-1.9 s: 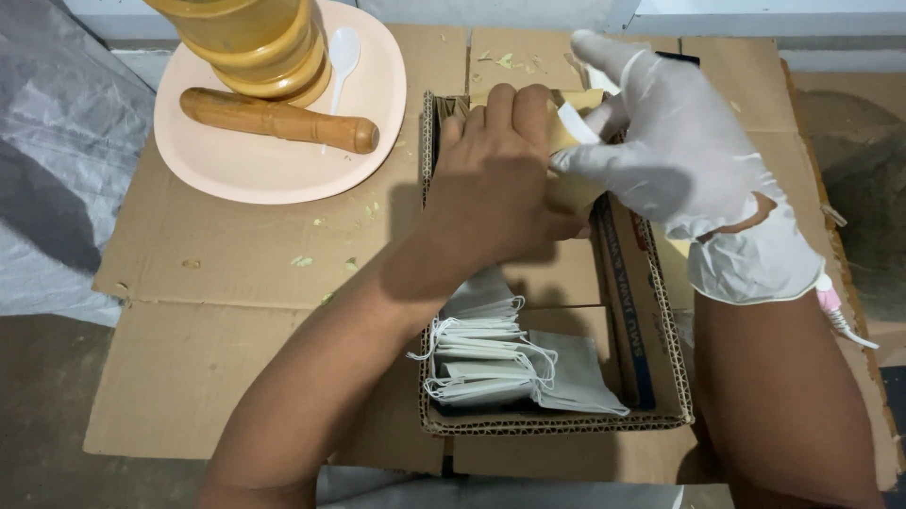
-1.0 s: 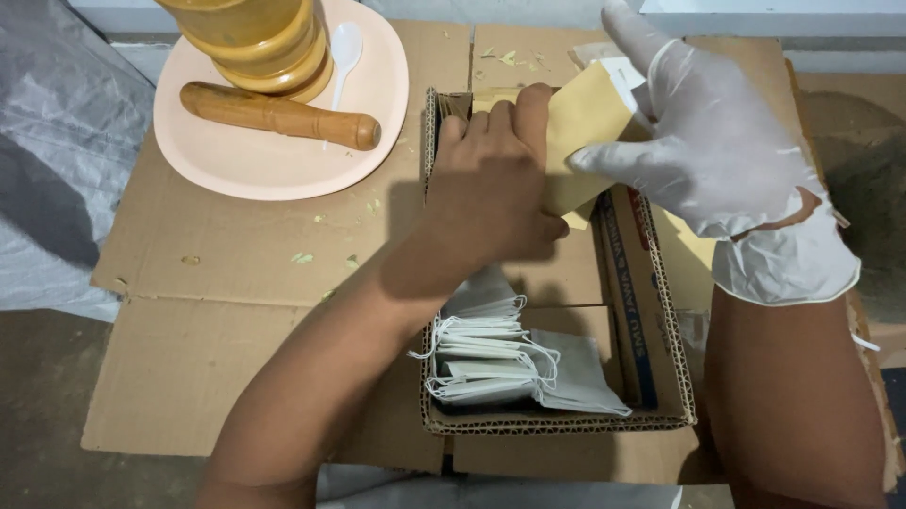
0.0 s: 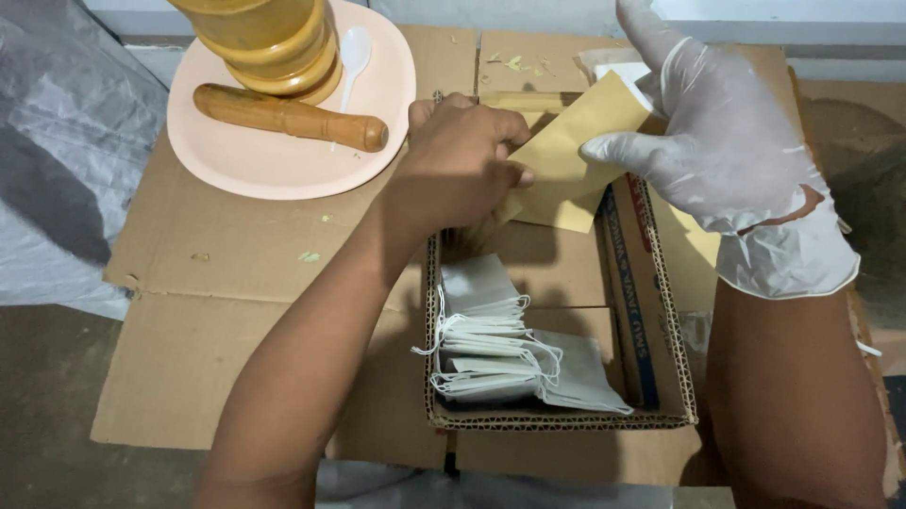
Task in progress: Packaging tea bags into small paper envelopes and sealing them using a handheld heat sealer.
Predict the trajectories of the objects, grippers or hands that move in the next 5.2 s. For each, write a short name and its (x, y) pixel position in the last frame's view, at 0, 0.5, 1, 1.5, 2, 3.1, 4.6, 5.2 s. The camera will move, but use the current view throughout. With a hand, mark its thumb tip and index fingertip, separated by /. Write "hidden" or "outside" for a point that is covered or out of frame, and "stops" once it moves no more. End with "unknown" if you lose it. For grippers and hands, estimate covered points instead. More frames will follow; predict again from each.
tan paper envelope: (572, 147) (563, 157) (557, 155) (553, 162) (553, 174) (555, 183) (552, 181) (548, 182)
white tea bag: (631, 85) (609, 85) (603, 81) hidden hidden hidden hidden hidden
left hand: (527, 175)/(533, 175) (541, 167)/(526, 190) (537, 157)/(517, 181) (533, 168)/(533, 152) (529, 168)/(518, 165) (508, 168)/(502, 167) (518, 168)/(504, 162) (516, 173)/(497, 164)
right hand: (595, 145)/outside (576, 168)/outside (579, 158)/(594, 2) (582, 135)/(596, 10) (563, 162)/(567, 32) (604, 172)/(590, 73) (569, 175)/(557, 71) (558, 162)/(565, 49)

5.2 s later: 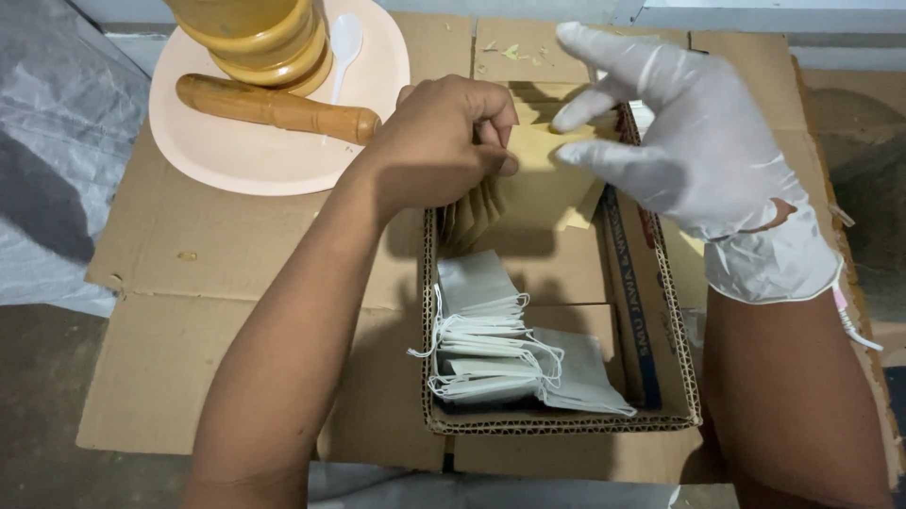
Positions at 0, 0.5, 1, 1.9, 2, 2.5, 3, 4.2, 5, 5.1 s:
tan paper envelope: (548, 175) (551, 172) (556, 174) (552, 168) (550, 165) (548, 160) (543, 160) (544, 145) (546, 143) (556, 142)
left hand: (515, 165)/(495, 157) (519, 162)/(493, 155) (513, 171)/(510, 166) (425, 177)/(484, 157) (421, 175)/(479, 176) (512, 154)/(501, 140) (522, 158)/(524, 110) (514, 149)/(512, 113) (510, 139)/(507, 96) (512, 135)/(510, 88)
right hand: (559, 154)/(567, 35) (587, 164)/(571, 145) (589, 174)/(573, 162) (575, 175)/(572, 131) (579, 166)/(572, 114) (570, 163)/(574, 93) (568, 155)/(559, 103) (565, 180)/(585, 95) (568, 154)/(589, 70) (570, 151)/(595, 73)

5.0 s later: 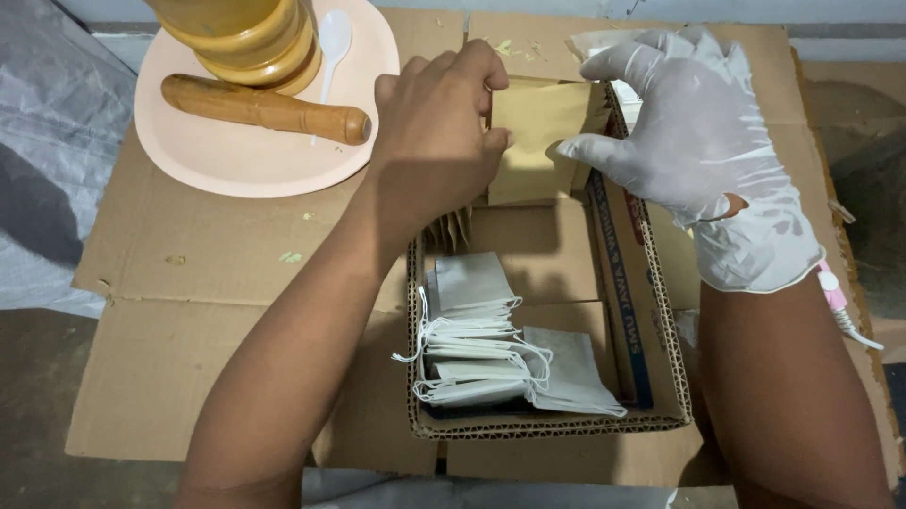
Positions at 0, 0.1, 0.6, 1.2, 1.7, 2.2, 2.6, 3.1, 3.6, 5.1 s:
tan paper envelope: (538, 141) (549, 140) (549, 140) (549, 140) (549, 140) (549, 140) (549, 140) (549, 140) (549, 140) (533, 159)
pink handheld heat sealer: (830, 286) (830, 286) (830, 286) (830, 286) (830, 286) (830, 286) (795, 207) (859, 175) (744, 87) (599, 104)
left hand: (501, 138)/(497, 93) (503, 133)/(499, 85) (548, 215)/(527, 59) (542, 232)/(527, 86) (596, 174)/(643, 108) (761, 219)/(776, 197) (755, 234)/(748, 212) (782, 193)/(808, 181) (523, 149)/(506, 62) (517, 157)/(509, 153)
right hand: (561, 152)/(582, 66) (563, 150)/(588, 69) (537, 181)/(544, 63) (541, 209)/(539, 75) (655, 166)/(685, 93) (847, 217)/(846, 174) (746, 257)/(783, 206) (796, 227)/(827, 175) (708, 151)/(694, 63) (592, 147)/(584, 95)

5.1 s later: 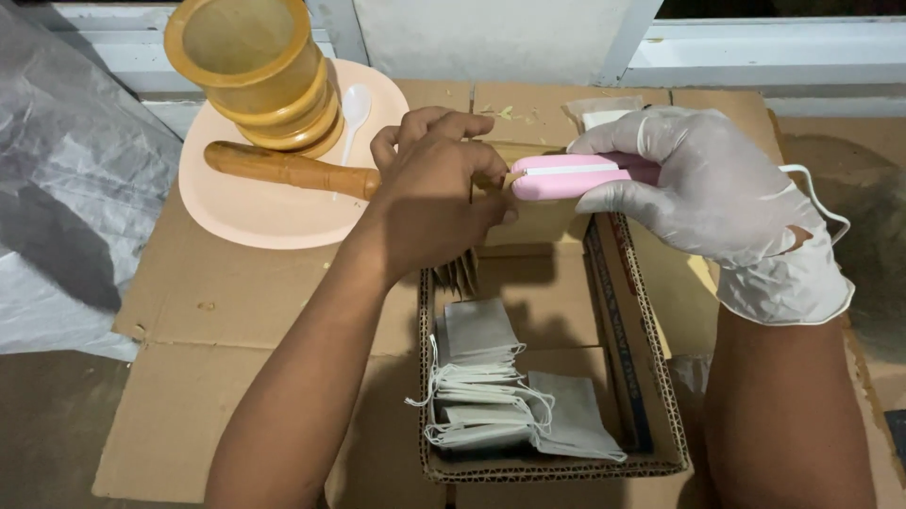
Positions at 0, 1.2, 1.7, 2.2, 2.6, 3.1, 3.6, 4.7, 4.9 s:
tan paper envelope: (531, 215) (537, 231) (540, 240) (538, 234) (537, 235) (536, 237) (537, 234) (533, 250) (533, 251)
pink handheld heat sealer: (583, 175) (583, 200) (582, 202) (570, 200) (584, 200) (588, 198) (586, 198) (563, 204) (563, 204)
left hand: (516, 215)/(509, 211) (537, 227)/(523, 218) (557, 247)/(534, 203) (545, 230)/(542, 203) (549, 231)/(532, 213) (545, 235)/(525, 212) (547, 238)/(514, 226) (552, 226)/(532, 213) (550, 225)/(533, 206)
right hand: (581, 207)/(573, 162) (581, 222)/(560, 189) (591, 210)/(557, 196) (571, 202)/(558, 184) (584, 218)/(559, 184) (585, 217)/(559, 183) (576, 216)/(563, 190) (555, 219)/(576, 219) (552, 216)/(582, 221)

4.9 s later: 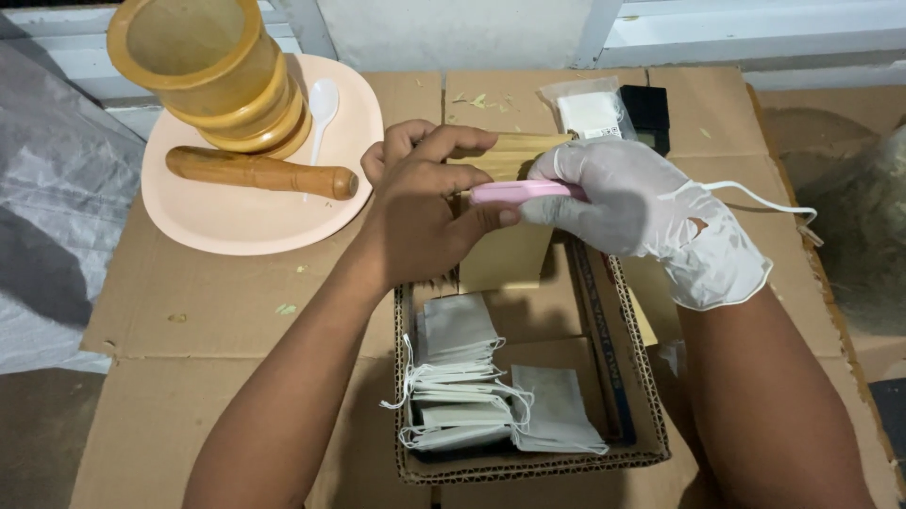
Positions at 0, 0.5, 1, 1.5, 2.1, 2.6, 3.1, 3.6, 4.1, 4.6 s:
left hand: (519, 216)/(504, 197) (508, 199)/(501, 188) (517, 203)/(503, 204) (514, 204)/(470, 234) (518, 207)/(507, 198) (509, 210)/(503, 205) stops
right hand: (524, 206)/(556, 210) (517, 192)/(575, 222) (528, 205)/(555, 229) (526, 203)/(554, 228) (524, 200)/(553, 232) (541, 207)/(538, 210) (542, 207)/(537, 208) (539, 204)/(536, 209) (539, 205)/(532, 205) (547, 203)/(533, 200)

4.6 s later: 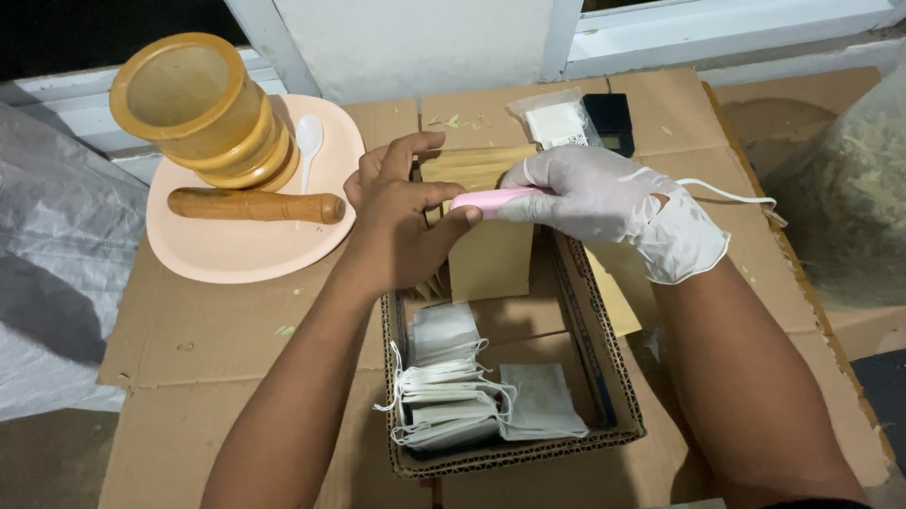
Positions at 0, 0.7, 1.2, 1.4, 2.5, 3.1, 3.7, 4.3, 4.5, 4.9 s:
tan paper envelope: (490, 253) (489, 253) (488, 255) (488, 255) (487, 240) (488, 227) stops
left hand: (478, 216)/(472, 207) (483, 239)/(461, 212) (485, 236)/(459, 215) (486, 233)/(460, 213) (481, 234)/(451, 229) (483, 222)/(453, 227) (485, 225)/(458, 226) (480, 225)/(460, 227) (478, 224)/(462, 225) (473, 224)/(451, 224)
right hand: (512, 207)/(502, 206) (509, 205)/(505, 211) (511, 202)/(503, 209) (513, 205)/(504, 206) (510, 197)/(504, 197) (501, 199)/(500, 187) (495, 215)/(493, 179) (497, 209)/(494, 191) (507, 207)/(503, 207) (508, 202)/(504, 214)

